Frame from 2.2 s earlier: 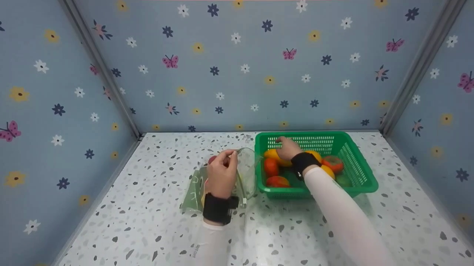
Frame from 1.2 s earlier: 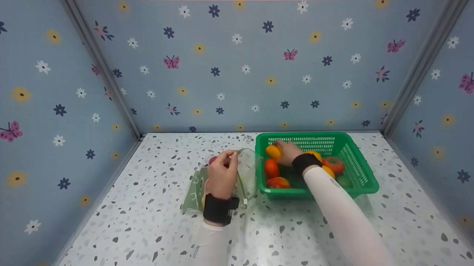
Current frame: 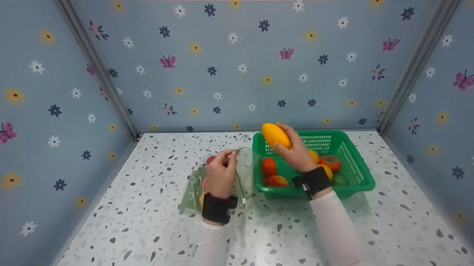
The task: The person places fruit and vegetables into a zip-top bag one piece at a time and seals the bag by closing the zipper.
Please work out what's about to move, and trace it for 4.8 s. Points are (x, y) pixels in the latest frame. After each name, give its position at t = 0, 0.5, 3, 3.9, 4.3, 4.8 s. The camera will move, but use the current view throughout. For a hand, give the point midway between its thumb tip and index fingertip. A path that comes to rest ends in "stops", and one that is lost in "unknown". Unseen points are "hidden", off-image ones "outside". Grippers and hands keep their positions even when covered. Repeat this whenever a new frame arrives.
long yellow mango: (276, 137) (264, 159) hidden hidden hidden hidden
right hand: (270, 132) (257, 151) (225, 185) (239, 164) (259, 149) (279, 131)

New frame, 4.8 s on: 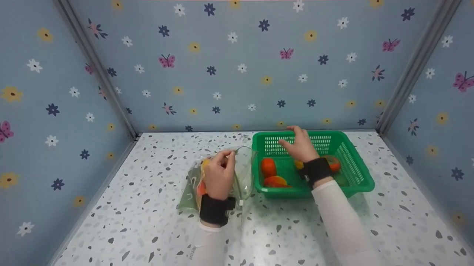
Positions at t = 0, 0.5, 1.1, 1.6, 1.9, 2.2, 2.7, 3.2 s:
round orange: (301, 163) (301, 163) (301, 161) (299, 158) (297, 155) (296, 148) (295, 144) (281, 148)
right hand: (278, 131) (287, 140) (289, 157) (287, 153) (285, 148) (284, 142) (283, 136) (271, 136)

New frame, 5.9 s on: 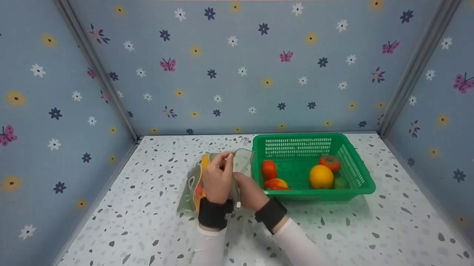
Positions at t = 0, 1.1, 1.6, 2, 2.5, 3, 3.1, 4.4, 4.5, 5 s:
red-orange persimmon: (269, 170) (269, 170) (269, 170) (269, 170) (269, 170) (267, 168) (267, 167) (274, 146) (274, 147) (267, 158)
right hand: (225, 181) (231, 175) (253, 153) (269, 136) (260, 147) (256, 162) (256, 165) (263, 142) (265, 141) (258, 151)

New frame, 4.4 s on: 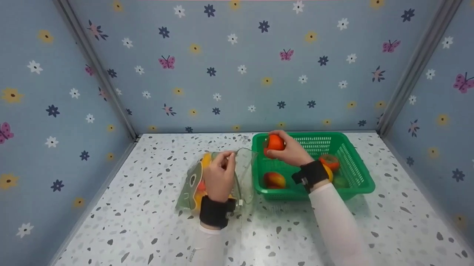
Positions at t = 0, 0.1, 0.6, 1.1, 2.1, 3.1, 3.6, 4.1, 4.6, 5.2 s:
red-orange persimmon: (274, 145) (274, 146) (267, 157) (248, 170) hidden hidden (244, 183) stops
right hand: (263, 140) (264, 140) (258, 149) (237, 163) (228, 172) (226, 171) (235, 167) (260, 148) (267, 142) (260, 172)

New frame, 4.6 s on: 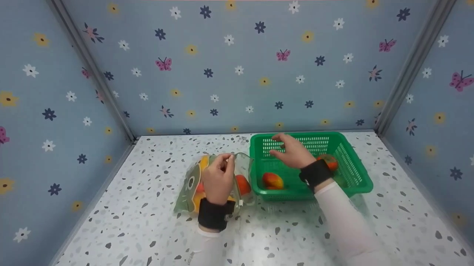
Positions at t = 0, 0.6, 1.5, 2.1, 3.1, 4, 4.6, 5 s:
red and yellow mango: (273, 180) (273, 180) (273, 176) (274, 160) (262, 170) (241, 180) hidden hidden
right hand: (265, 143) (258, 173) (263, 172) (261, 159) (249, 162) (223, 170) (220, 174) (220, 176)

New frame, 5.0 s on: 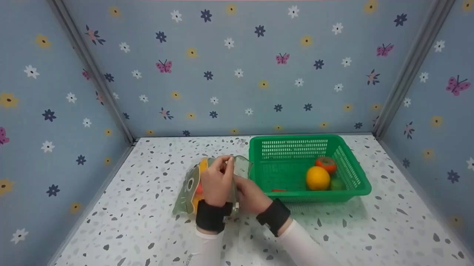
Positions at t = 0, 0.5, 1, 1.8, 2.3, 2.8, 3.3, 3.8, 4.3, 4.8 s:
carrot: (279, 191) (279, 191) (279, 191) (279, 191) (279, 191) (283, 190) (290, 187) (284, 170) (280, 151) (255, 164)
right hand: (219, 178) (225, 179) (239, 165) (258, 151) (261, 182) (271, 188) (270, 177) (265, 153) (289, 130) (265, 146)

